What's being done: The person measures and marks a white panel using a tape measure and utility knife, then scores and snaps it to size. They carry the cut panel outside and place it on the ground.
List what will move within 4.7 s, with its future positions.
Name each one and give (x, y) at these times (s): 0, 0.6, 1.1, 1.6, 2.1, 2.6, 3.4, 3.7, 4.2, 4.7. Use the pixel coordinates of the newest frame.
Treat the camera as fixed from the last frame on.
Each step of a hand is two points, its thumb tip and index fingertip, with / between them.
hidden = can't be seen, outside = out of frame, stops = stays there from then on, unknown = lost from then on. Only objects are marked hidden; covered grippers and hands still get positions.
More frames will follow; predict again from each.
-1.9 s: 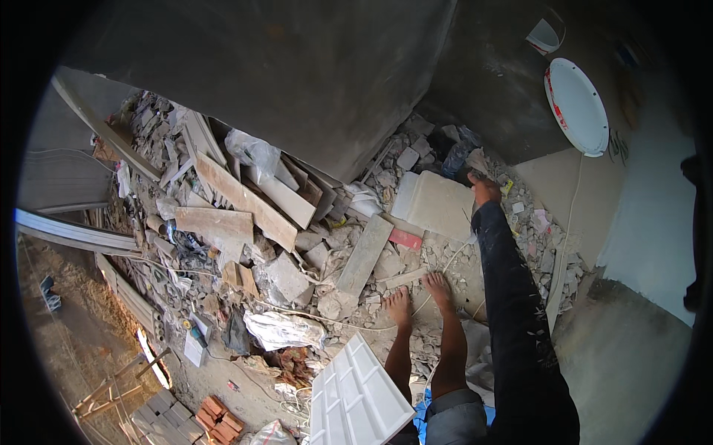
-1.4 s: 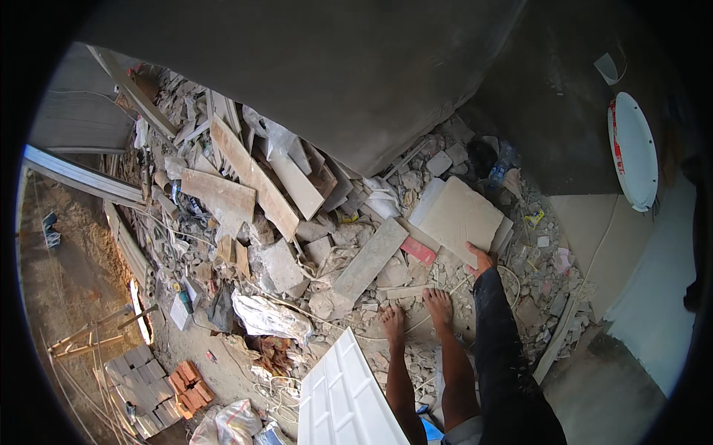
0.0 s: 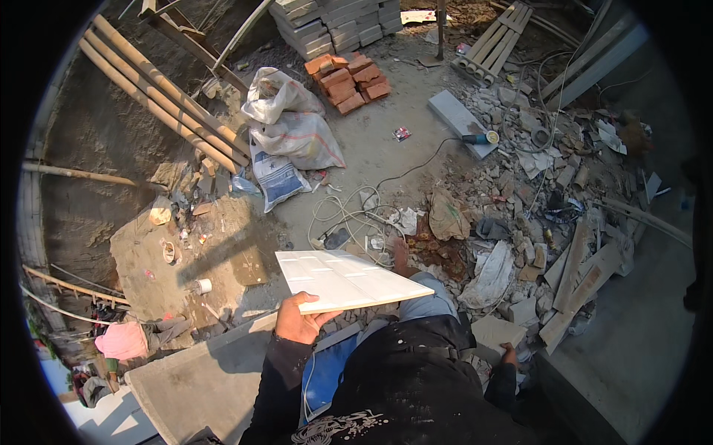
white brick-pattern tile panel: (345, 281) (359, 94) (397, 34) (450, 21) (479, 23) (478, 33) (448, 58) (449, 59) (444, 57) (448, 63)
beige broken square tile: (498, 334) (466, 208) (398, 180) (383, 134) (402, 78) (398, 88) (424, 136) (433, 133) stops
teal angle grinder: (480, 139) (480, 139) (480, 139) (480, 139) (480, 139) (480, 139) (480, 139) (482, 140) (429, 166) (376, 161)
left hand: (312, 298)/(324, 287) (325, 88)/(336, 96) (380, 14)/(383, 25) outside/(442, 8) (478, 2)/(480, 12) (480, 7)/(481, 17) (458, 11)/(452, 16) (451, 10)/(447, 15) (449, 10)/(444, 14) (456, 22)/(454, 25)
right hand: (504, 345)/(502, 351) (483, 226)/(480, 240) (399, 200)/(398, 202) (375, 154)/(374, 158) (381, 82)/(381, 85) (388, 91)/(386, 94) (422, 122)/(417, 124) (464, 140)/(462, 152) (414, 160)/(407, 165) (374, 153)/(362, 153)

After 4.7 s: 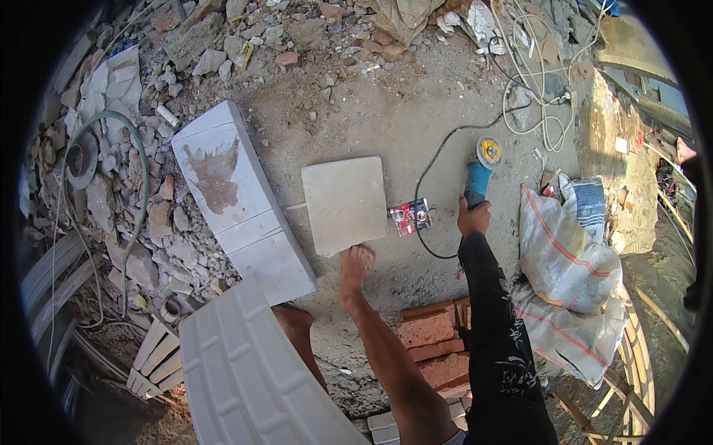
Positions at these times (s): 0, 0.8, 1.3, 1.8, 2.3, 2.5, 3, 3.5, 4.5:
white brick-pattern tile panel: (254, 384) (258, 383) (248, 390) (261, 373) (271, 239) (277, 210) (283, 190) (284, 187) (272, 179)
beige broken square tile: (345, 204) (321, 170) (333, 157) stops
teal angle grinder: (480, 177) (450, 172) stops
left hand: outside outside outside outside (276, 366)/(274, 351) (283, 326)/(281, 312) (290, 299)/(278, 292) (286, 292)/(275, 290) (262, 227)/(232, 238)
right hand: (463, 197)/(482, 206) (358, 178)/(375, 177) (334, 220)/(352, 222) (310, 326)/(317, 322) (324, 198)/(335, 214) (318, 170)/(330, 179) (317, 157)/(333, 156) (314, 162)/(336, 161) (311, 158)/(330, 156)

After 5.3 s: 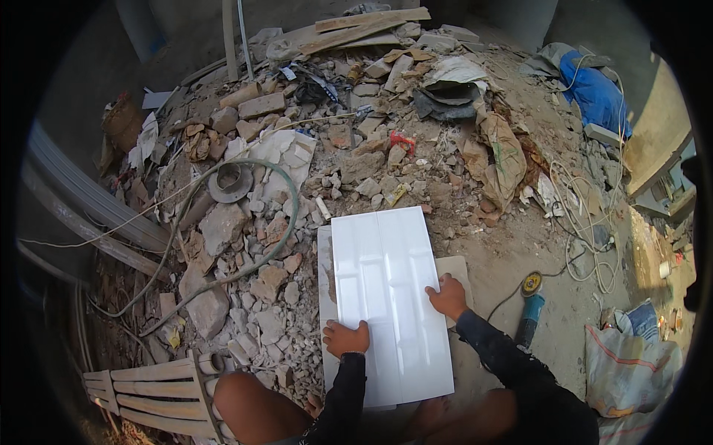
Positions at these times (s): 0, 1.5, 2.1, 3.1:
left hand: (362, 325)/(326, 323) (361, 350)/(357, 340) (393, 366)/(374, 348) (369, 345)/(345, 327)
right hand: (428, 288)/(442, 282) (438, 371)/(450, 362) (439, 348)/(449, 351) (450, 343)/(453, 351)

